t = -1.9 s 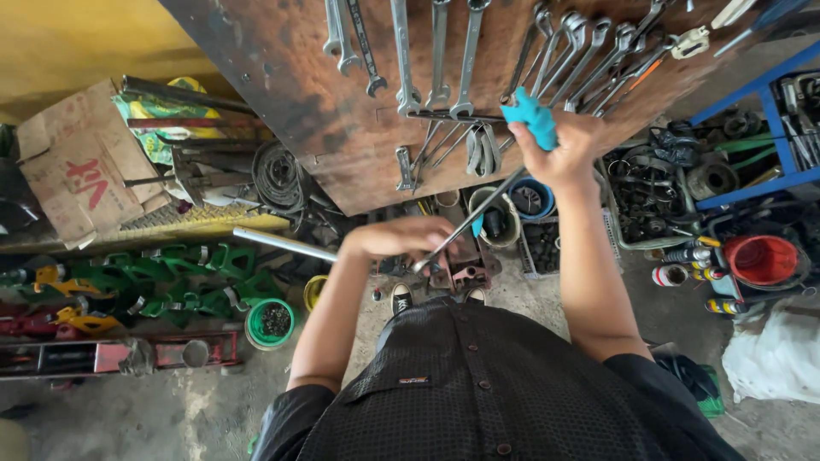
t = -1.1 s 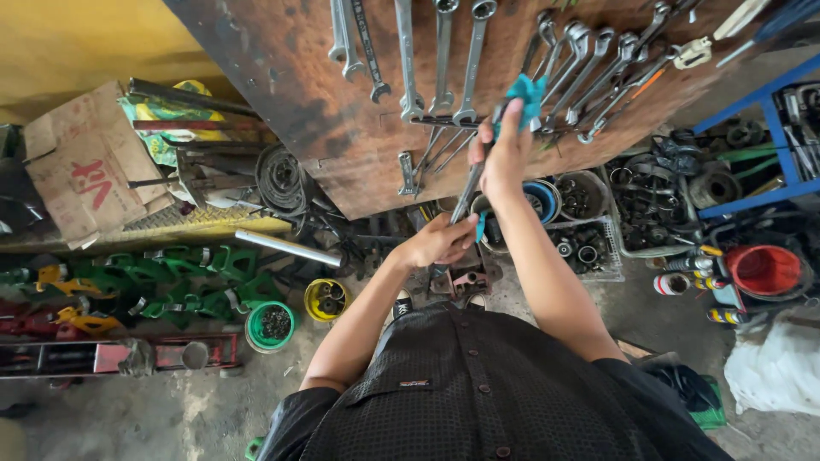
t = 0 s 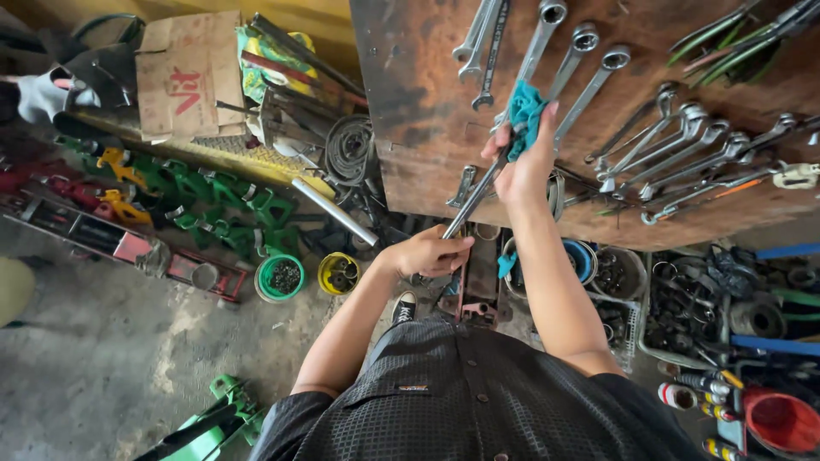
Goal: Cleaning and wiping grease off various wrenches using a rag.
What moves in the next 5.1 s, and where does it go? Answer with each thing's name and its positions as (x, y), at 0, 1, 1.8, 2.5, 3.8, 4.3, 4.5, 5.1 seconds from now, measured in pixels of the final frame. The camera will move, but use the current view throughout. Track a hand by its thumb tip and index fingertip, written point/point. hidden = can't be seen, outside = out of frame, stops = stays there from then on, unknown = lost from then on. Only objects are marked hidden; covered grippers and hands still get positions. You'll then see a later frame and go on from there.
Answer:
large steel combination wrench: (484, 187) (469, 197) (521, 220) (488, 177) (501, 166) (514, 178) (520, 177) (530, 198)
teal rag: (524, 115) (493, 148) (628, 138) (515, 139) (514, 157) (484, 167) (483, 185) (570, 142)
left hand: (470, 240)/(450, 266) (473, 235)/(450, 255) (471, 248)/(459, 276) (472, 203)/(471, 236) (475, 203)/(475, 238) (485, 206)/(479, 241) (481, 215)/(475, 250) (490, 218)/(478, 260)
right hand: (559, 107)/(513, 113) (507, 141)/(475, 142) (651, 127)/(591, 160) (515, 125)/(490, 141) (507, 161)/(482, 180) (463, 173)/(480, 116) (477, 213)/(478, 189) (555, 160)/(569, 143)

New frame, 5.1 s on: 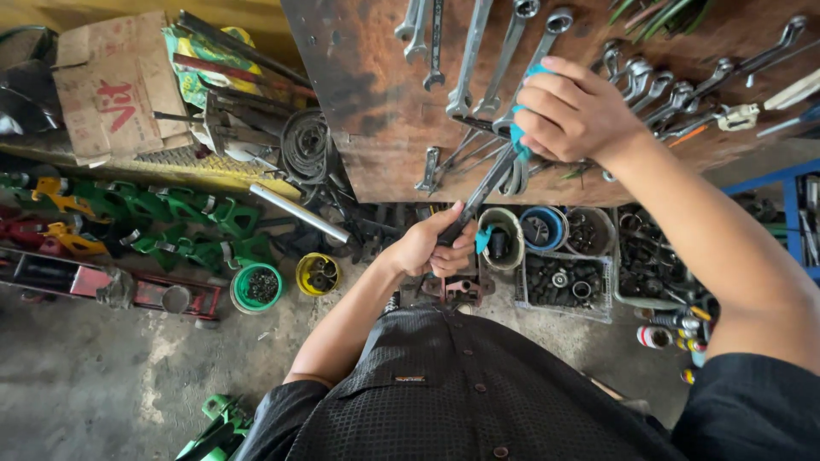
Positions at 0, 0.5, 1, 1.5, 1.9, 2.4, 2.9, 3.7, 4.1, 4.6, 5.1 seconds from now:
large steel combination wrench: (495, 174) (498, 177) (504, 180) (502, 166) (502, 151) (523, 166) (520, 130) (460, 140) (458, 145) (442, 140) (439, 140)
teal rag: (525, 113) (468, 209) (548, 127) (503, 141) (483, 173) (559, 103) (501, 155) (444, 208) (439, 219) (452, 206) (436, 232)
left hand: (458, 200)/(452, 244) (461, 208)/(457, 244) (458, 211)/(450, 251) (471, 196)/(472, 236) (469, 190)/(470, 225) (473, 185)/(482, 239) (443, 142)/(484, 177) (478, 46)/(480, 74) (470, 58)/(480, 88) (421, 44)/(444, 68) (421, 41)/(451, 63)
right hand: (513, 133)/(525, 115) (461, 209)/(477, 192) (577, 68)/(586, 108) (542, 117)/(511, 116) (471, 174)/(489, 150) (585, 85)/(558, 93) (503, 145)/(496, 146) (440, 204)/(434, 208) (436, 203)/(434, 223) (440, 203)/(442, 205) (429, 227)/(422, 244)

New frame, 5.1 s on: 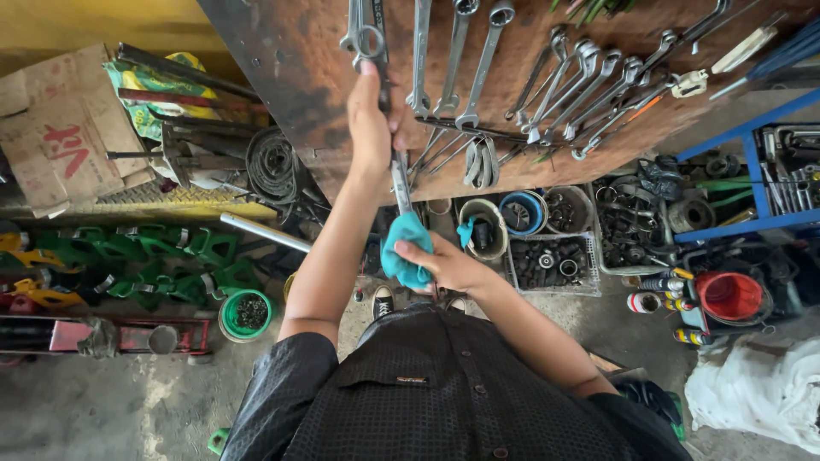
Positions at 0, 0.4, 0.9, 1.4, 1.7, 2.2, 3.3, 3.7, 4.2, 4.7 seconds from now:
large steel combination wrench: (396, 160) (393, 155) (452, 141) (495, 166) (492, 163) (474, 166) (456, 178) (460, 173) (458, 178) (453, 201)
teal rag: (407, 250) (416, 241) (538, 172) (565, 98) (560, 86) (540, 91) (443, 168) (433, 198) (448, 169) (429, 209)
left hand: (361, 65)/(395, 82) (346, 65)/(380, 80) (380, 107)/(404, 115) (447, 205)/(465, 227) (446, 214)/(459, 236) (431, 207)/(440, 233) (448, 224)/(444, 227) (449, 222)/(448, 223) (445, 225)/(447, 230) (446, 225)/(451, 237)
right hand: (400, 247)/(397, 264) (408, 233)/(401, 239) (542, 158)/(531, 159) (568, 83)/(562, 102) (593, 64)/(556, 76) (554, 95)/(546, 93) (461, 161)/(445, 147) (450, 180)/(428, 180) (461, 162)/(445, 154) (448, 209)/(434, 198)

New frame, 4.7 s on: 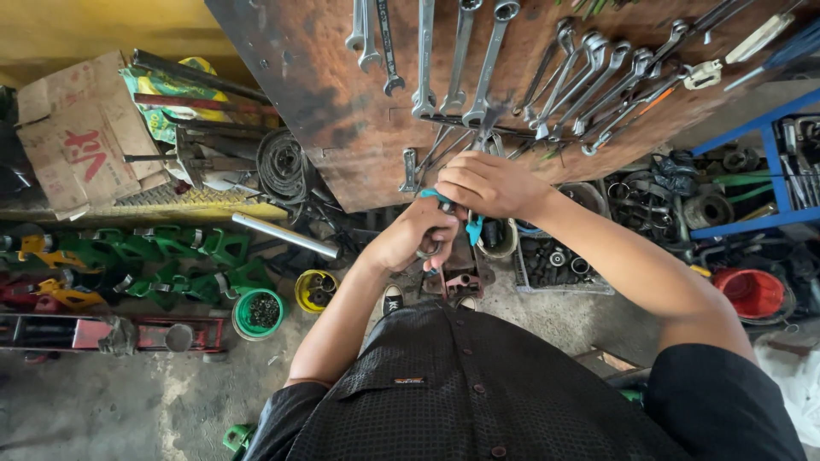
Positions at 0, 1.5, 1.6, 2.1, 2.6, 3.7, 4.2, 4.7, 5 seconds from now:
large steel combination wrench: (459, 190) (476, 149) (468, 145) (481, 152) (453, 145) (463, 159) (460, 159) (476, 152) (479, 155)
teal rag: (436, 197) (482, 127) (467, 146) (511, 85) (459, 137) (453, 127) (466, 112) (483, 93) (478, 115)
left hand: (452, 214)/(457, 225) (460, 196)/(470, 212) (456, 186)/(466, 203) (461, 208)/(468, 228) (442, 186)/(453, 203) (449, 211)/(453, 232) (447, 234)/(448, 236) (447, 251)/(450, 240) (451, 251)/(450, 247)
right hand: (454, 197)/(440, 185) (516, 99)/(469, 99) (503, 107)/(455, 115) (563, 54)/(489, 44) (472, 119)/(440, 109) (460, 136)/(461, 122) (447, 169)/(458, 150) (485, 98)/(491, 88) (500, 108)/(492, 103)

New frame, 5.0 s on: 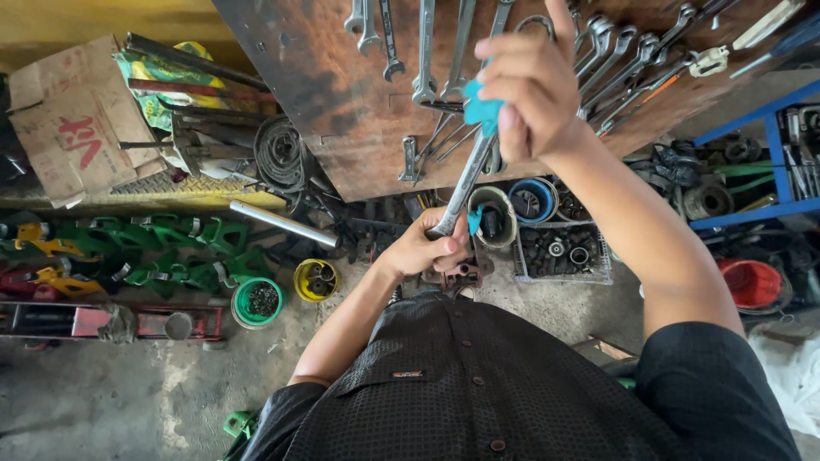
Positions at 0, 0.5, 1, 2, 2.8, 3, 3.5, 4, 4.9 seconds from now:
large steel combination wrench: (482, 147) (488, 147) (487, 152) (500, 158) (481, 145) (471, 138) (467, 133) (443, 138) (481, 137)
teal rag: (482, 106) (438, 202) (487, 123) (454, 200) (509, 80) (451, 153) (484, 69) (420, 178) (517, 31)
left hand: (453, 246)/(452, 241) (465, 237)/(462, 239) (454, 206)/(461, 230) (464, 210)/(469, 229) (446, 207)/(457, 229) (441, 201)/(456, 224) (436, 203)/(452, 227) (424, 194)/(438, 213) (443, 213)/(458, 236)
right hand: (505, 99)/(496, 93) (441, 243)/(457, 206) (504, 130)/(502, 100) (452, 200)/(471, 189) (512, 104)/(499, 74) (472, 157)/(466, 153) (514, 54)/(494, 49) (454, 190)/(428, 184) (524, 21)/outside

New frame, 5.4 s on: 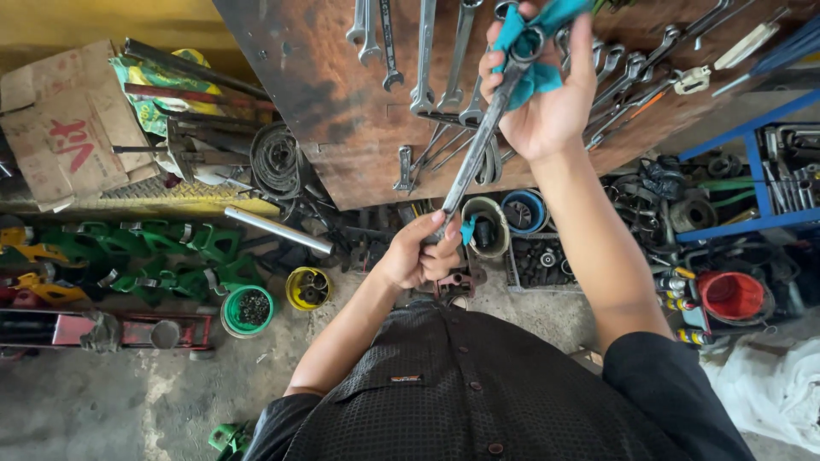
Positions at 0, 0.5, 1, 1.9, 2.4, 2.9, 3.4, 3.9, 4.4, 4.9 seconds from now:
large steel combination wrench: (480, 142) (487, 158) (487, 172) (497, 194) (478, 207) (489, 152) (494, 136) (488, 135) (411, 156) (423, 152)
teal rag: (536, 54) (565, 67) (561, 79) (578, 119) (570, 136) (489, 169) (485, 174) (494, 174) (425, 204) (427, 201)
left hand: (437, 210)/(444, 236) (431, 224)/(427, 251) (435, 235)/(428, 262) (434, 246)/(421, 280) (413, 229)/(411, 255) (438, 213)/(449, 234) (407, 210)/(458, 217) (443, 166)/(449, 187) (415, 122)/(419, 134) (420, 111)/(435, 128)
right hand: (587, 16)/(530, 23) (578, 57)/(552, 29) (555, 75)/(536, 73) (609, 107)/(590, 106) (590, 109)/(549, 144) (507, 169)/(457, 172) (537, 159)/(471, 124) (464, 174)/(466, 163) (441, 201)/(425, 173) (431, 196)/(417, 211)

